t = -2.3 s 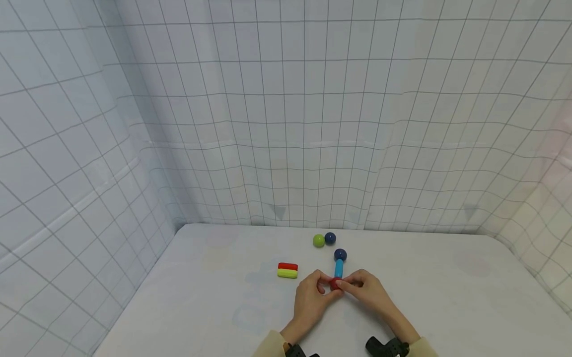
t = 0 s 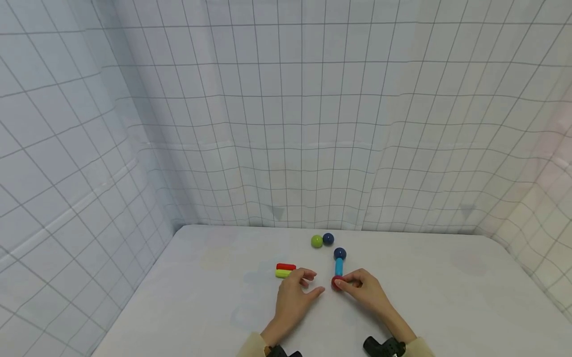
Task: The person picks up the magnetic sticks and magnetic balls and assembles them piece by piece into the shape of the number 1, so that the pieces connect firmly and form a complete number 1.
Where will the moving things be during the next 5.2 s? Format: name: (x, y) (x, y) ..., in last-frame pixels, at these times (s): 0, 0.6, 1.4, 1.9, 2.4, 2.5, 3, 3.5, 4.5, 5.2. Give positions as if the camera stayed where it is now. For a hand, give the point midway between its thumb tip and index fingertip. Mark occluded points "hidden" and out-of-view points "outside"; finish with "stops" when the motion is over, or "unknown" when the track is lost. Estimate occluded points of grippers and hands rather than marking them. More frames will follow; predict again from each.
yellow magnetic stick: (283, 274) (283, 274) (286, 274) (286, 274) (286, 275) (286, 275) (286, 276) (287, 279) (299, 289) (318, 296)
left hand: (311, 281) (286, 272) (279, 274) (279, 274) (279, 275) (279, 275) (279, 276) (281, 278) (293, 290) (311, 299)

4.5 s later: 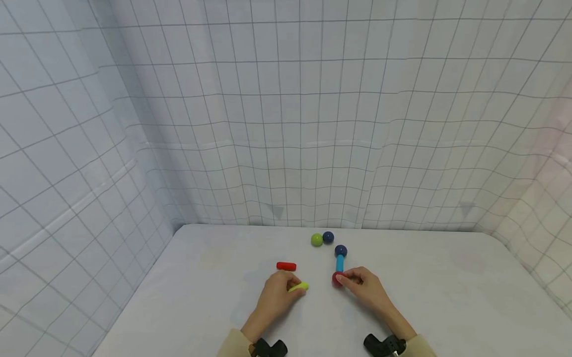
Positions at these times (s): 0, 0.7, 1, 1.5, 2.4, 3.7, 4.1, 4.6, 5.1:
yellow magnetic stick: (299, 288) (318, 295) (325, 294) (328, 292) (332, 292) (336, 293) stops
left hand: (293, 289) (312, 297) (318, 296) (321, 294) (325, 295) (329, 292) stops

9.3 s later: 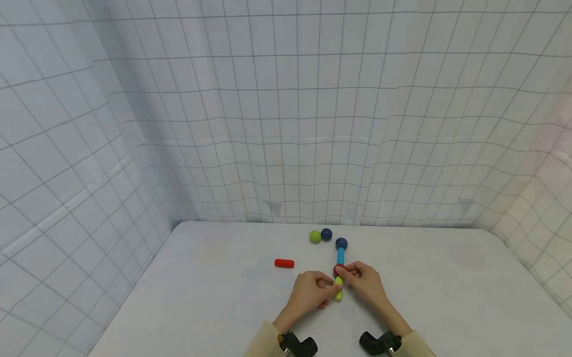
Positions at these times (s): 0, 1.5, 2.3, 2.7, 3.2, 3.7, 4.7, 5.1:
left hand: (328, 285) (308, 237) (309, 231) (309, 231) (309, 232) (309, 234) (308, 240) (308, 244)

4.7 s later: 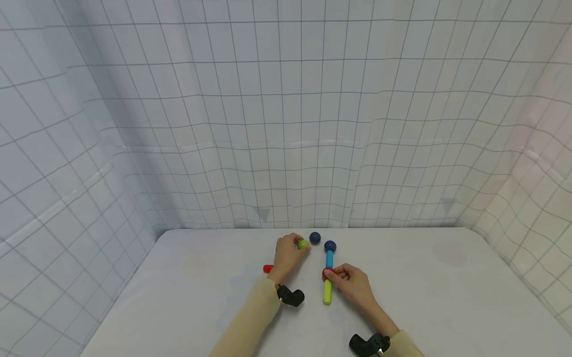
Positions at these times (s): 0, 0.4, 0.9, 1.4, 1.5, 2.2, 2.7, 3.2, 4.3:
green magnetic ball: (303, 244) (303, 248) (305, 256) (306, 263) (306, 265) (306, 275) (308, 283) (310, 289) (315, 302)
left hand: (297, 244) (297, 248) (298, 254) (300, 262) (300, 264) (300, 275) (301, 282) (303, 289) (307, 303)

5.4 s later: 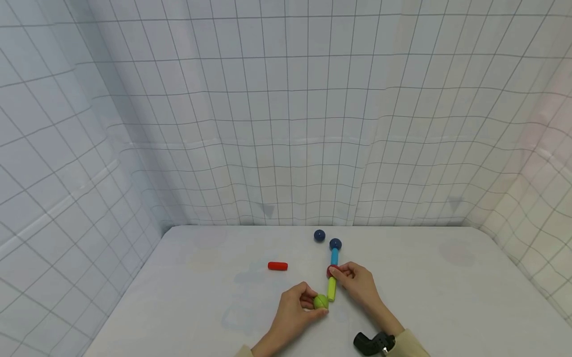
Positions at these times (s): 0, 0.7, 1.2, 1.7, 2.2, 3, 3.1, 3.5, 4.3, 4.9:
left hand: (313, 303) (317, 305) (318, 306) (319, 307) (320, 307) (321, 308) stops

